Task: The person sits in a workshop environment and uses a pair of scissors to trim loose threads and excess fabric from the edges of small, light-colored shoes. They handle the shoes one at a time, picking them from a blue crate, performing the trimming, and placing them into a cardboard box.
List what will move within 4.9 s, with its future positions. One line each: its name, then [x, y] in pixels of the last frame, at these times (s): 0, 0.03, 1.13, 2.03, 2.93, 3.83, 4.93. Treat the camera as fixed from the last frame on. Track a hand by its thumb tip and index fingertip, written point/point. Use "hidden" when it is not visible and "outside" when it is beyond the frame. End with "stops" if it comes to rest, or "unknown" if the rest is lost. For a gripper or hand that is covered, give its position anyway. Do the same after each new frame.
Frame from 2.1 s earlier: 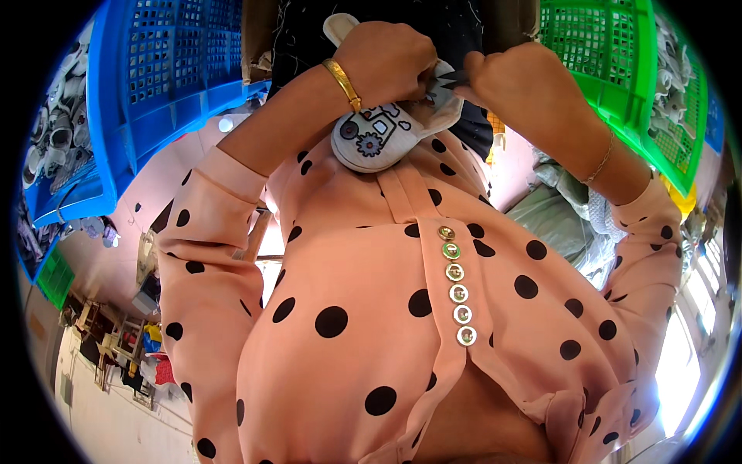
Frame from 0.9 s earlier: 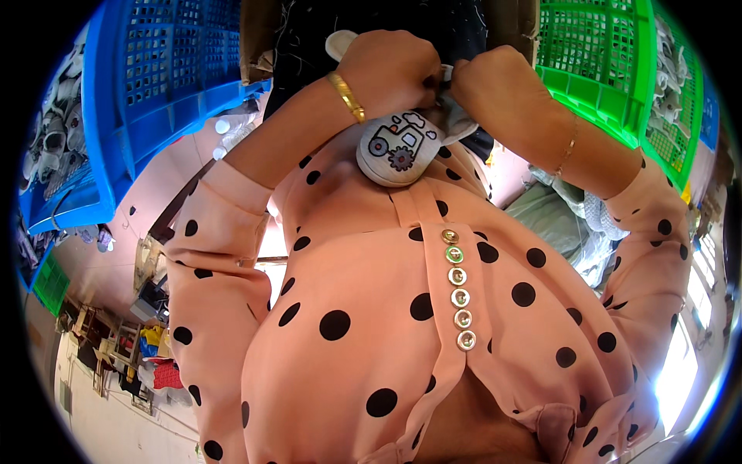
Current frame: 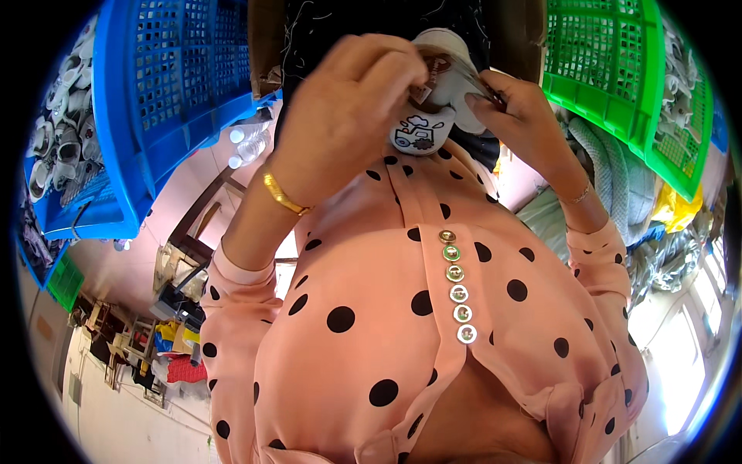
small metal thread scissors: [485, 89] [485, 90] [484, 94] [475, 121] [474, 120] [474, 118] [477, 109]
left hand: [409, 91]/[412, 76] [418, 100]/[424, 82] [417, 143]/[440, 123] [430, 150]/[450, 133] [429, 146]/[448, 133] [431, 149]/[449, 131] [385, 79]/[382, 73]
right hand: [471, 100]/[484, 105] [470, 100]/[482, 104] [468, 103]/[478, 97] [479, 132]/[507, 136] [477, 129]/[505, 135] [476, 129]/[505, 130] [459, 110]/[464, 110]

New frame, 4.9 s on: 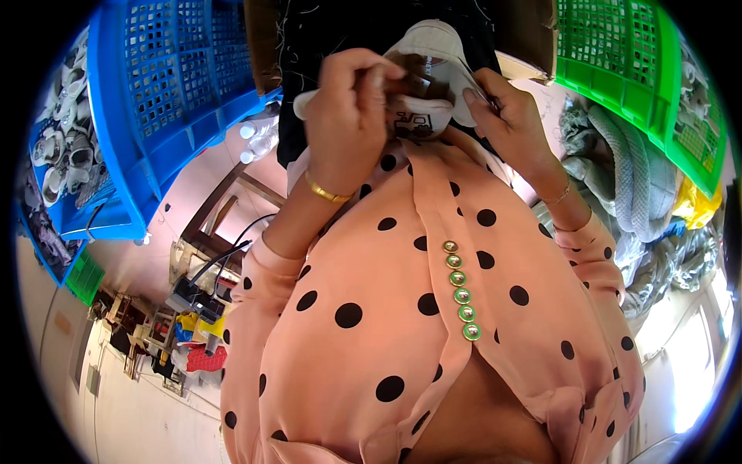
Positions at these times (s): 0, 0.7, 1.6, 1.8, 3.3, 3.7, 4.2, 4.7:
small white shoe with tractor print: [427, 84] [473, 55] hidden hidden hidden hidden hidden hidden
small white shoe with velcro strap: hidden hidden hidden hidden [414, 74] [446, 89] stops
small metal thread scissors: [483, 95] hidden outside outside [460, 33] [505, 59] [495, 79] [492, 78]
left hand: [379, 68]/[375, 62] [152, 66]/[148, 52] [207, 82]/[209, 66] [210, 85]/[210, 81] outside [414, 135]/[403, 101] [441, 125]/[443, 45] [449, 128]/[450, 46]
right hand: [464, 97]/[470, 97] [547, 62]/[547, 54] outside/[448, 5] outside/[445, 10] [444, 52]/[453, 70] [477, 68]/[478, 99] [475, 97]/[503, 88] [477, 94]/[526, 89]

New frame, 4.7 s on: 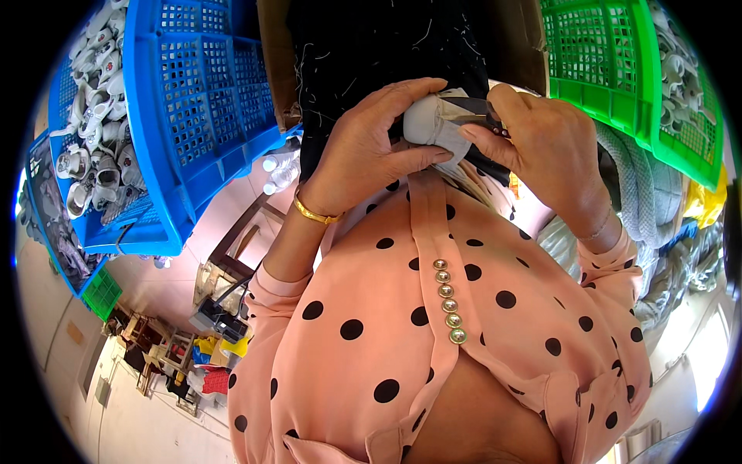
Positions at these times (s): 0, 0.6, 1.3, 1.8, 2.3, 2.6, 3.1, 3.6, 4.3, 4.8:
small white shoe with velcro strap: [441, 130] [448, 138] [443, 137] [424, 142] [450, 144] [454, 143] [453, 146] [431, 110] [417, 130] [418, 125]
small metal thread scissors: [478, 114] [503, 48] [463, 115] [440, 88] [482, 100] [505, 108] [497, 104] [443, 65] [441, 95] [456, 91]
left hand: [446, 161]/[441, 88] [444, 156]/[449, 100] [438, 100]/[428, 103] [432, 171]/[409, 95] [427, 141]/[448, 108] [431, 136]/[433, 122] [411, 138]/[424, 131] [374, 77]/[379, 78] [396, 120]/[400, 113] [377, 98]/[379, 92]
right hand: [465, 129]/[509, 119] [509, 51]/[506, 99] [456, 130]/[488, 124] [444, 101]/[452, 110] [459, 114]/[455, 87] [480, 117]/[475, 101] [473, 121]/[480, 98] [434, 89]/[458, 77] [430, 114]/[444, 90] [437, 111]/[450, 87]

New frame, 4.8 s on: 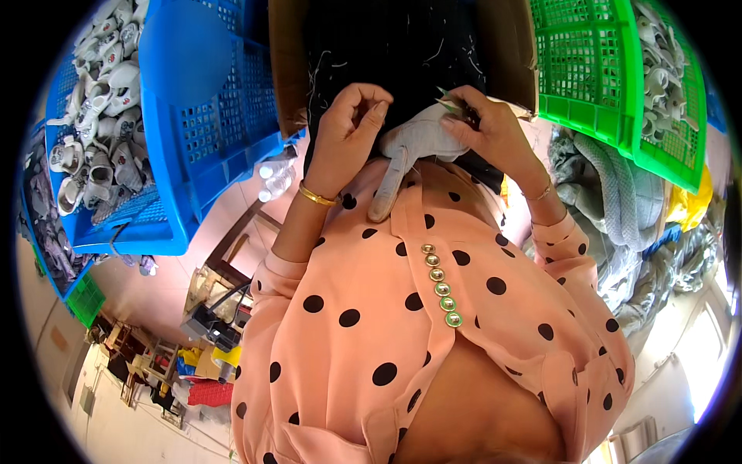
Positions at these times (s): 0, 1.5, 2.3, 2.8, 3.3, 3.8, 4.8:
small white shoe with velcro strap: [423, 137] [424, 142] [425, 145] [428, 142] [430, 141] [426, 144] [445, 146]
small metal thread scissors: [459, 107] [464, 115] [458, 117] [465, 112] [464, 114] [468, 115] [481, 115]
left hand: [387, 110]/[389, 104] [399, 126]/[398, 125] [393, 99]/[402, 111] [418, 132]/[418, 118] [419, 116]/[412, 122] [391, 137]/[392, 131] [441, 106]/[429, 133]
right hand: [442, 124]/[453, 103] [442, 130]/[452, 105] [438, 133]/[453, 109] [443, 130]/[451, 107] [440, 130]/[451, 105] [446, 132]/[456, 108] [467, 132]/[496, 122]

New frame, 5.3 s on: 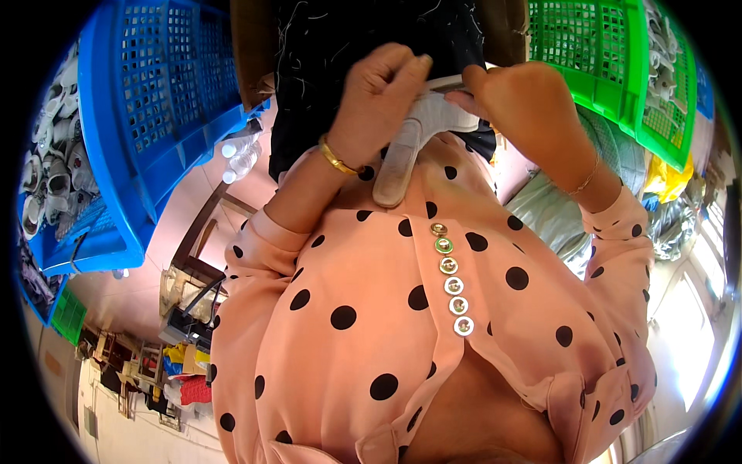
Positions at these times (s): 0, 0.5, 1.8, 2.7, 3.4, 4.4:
small white shoe with velcro strap: [434, 116] [428, 100] [445, 105] [442, 112] [446, 110] [418, 113]
small metal thread scissors: [450, 84] [475, 62] [475, 75] [477, 93] [466, 91] [469, 81]
left hand: [424, 69]/[414, 84] [392, 141]/[402, 109] [429, 92]/[444, 75] [434, 91]/[436, 81] [440, 92]/[433, 85] [387, 155]/[371, 127]
right hand: [457, 98]/[493, 92] [461, 73]/[485, 67] [458, 89]/[470, 67] [476, 107]/[512, 103] [472, 106]/[505, 99] [454, 104]/[484, 87]

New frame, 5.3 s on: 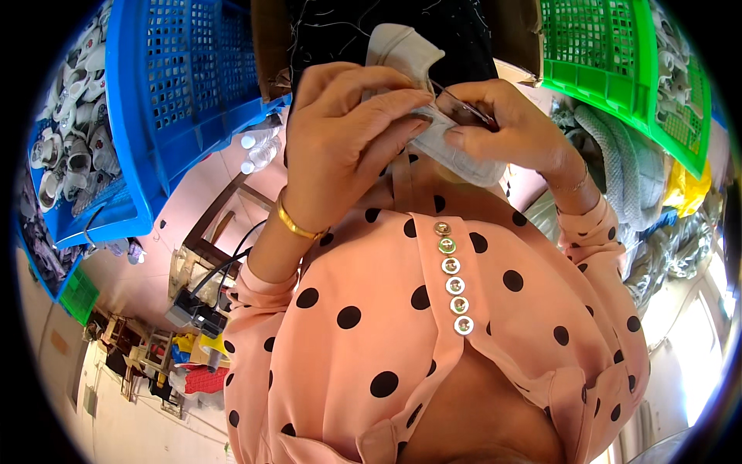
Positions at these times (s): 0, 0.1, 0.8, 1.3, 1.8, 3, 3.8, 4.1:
small white shoe with velcro strap: [420, 95] [422, 97] [423, 95] [423, 96] [425, 97] [411, 33] [435, 102] [437, 89]
small metal thread scissors: [466, 106] [460, 93] [458, 86] [447, 89] [449, 92] [491, 18] [446, 12] [487, 66]
left hand: [410, 124]/[415, 104] [408, 121]/[419, 101] [408, 99]/[413, 85] [412, 96]/[415, 86] [411, 104]/[417, 90] [403, 49]/[406, 36] [406, 63]/[410, 61] [403, 44]/[415, 44]
right hand: [449, 140]/[439, 130] [446, 128]/[438, 124] [455, 99]/[494, 94] [449, 97]/[489, 89] [451, 101]/[491, 92] [469, 48]/[462, 58] [431, 25]/[442, 20] [478, 82]/[516, 69]

